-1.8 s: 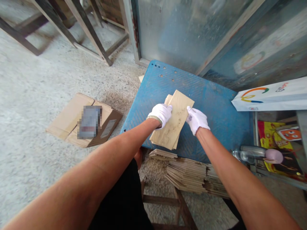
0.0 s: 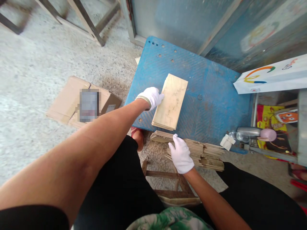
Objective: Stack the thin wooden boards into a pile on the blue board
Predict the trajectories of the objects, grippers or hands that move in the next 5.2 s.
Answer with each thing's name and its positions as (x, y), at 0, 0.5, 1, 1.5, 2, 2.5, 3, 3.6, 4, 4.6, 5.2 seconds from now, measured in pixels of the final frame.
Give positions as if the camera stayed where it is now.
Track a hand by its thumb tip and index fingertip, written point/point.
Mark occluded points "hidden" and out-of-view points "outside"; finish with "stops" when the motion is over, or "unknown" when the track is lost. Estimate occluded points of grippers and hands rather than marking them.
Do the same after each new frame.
thin pale wooden board: hidden hidden hidden (163, 148) (171, 151) (184, 102) (172, 100) (169, 103) stops
left hand: (164, 96)/(158, 96) (164, 96)/(157, 97) (165, 96)/(157, 97) (164, 92)/(159, 93) (180, 94)/(176, 102) (181, 92)/(175, 103) (171, 92)/(165, 94) (167, 92)/(163, 96) (168, 93)/(163, 96) (166, 93)/(161, 98) (165, 94)/(160, 97)
right hand: (171, 144)/(174, 136) (172, 143)/(176, 135) (171, 145)/(175, 137) (164, 155)/(164, 150) (181, 142)/(185, 144) (207, 72)/(204, 78) (187, 70)/(191, 79) (185, 76)/(186, 80) (192, 89)/(190, 88) (167, 143)/(169, 133) (169, 146)/(167, 138)

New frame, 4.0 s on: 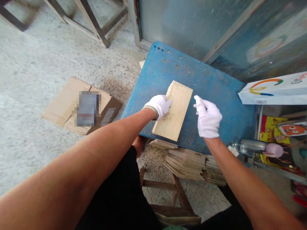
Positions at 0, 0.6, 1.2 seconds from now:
right hand: (198, 100)/(196, 98) (168, 153)/(170, 142) (170, 157)/(168, 148)

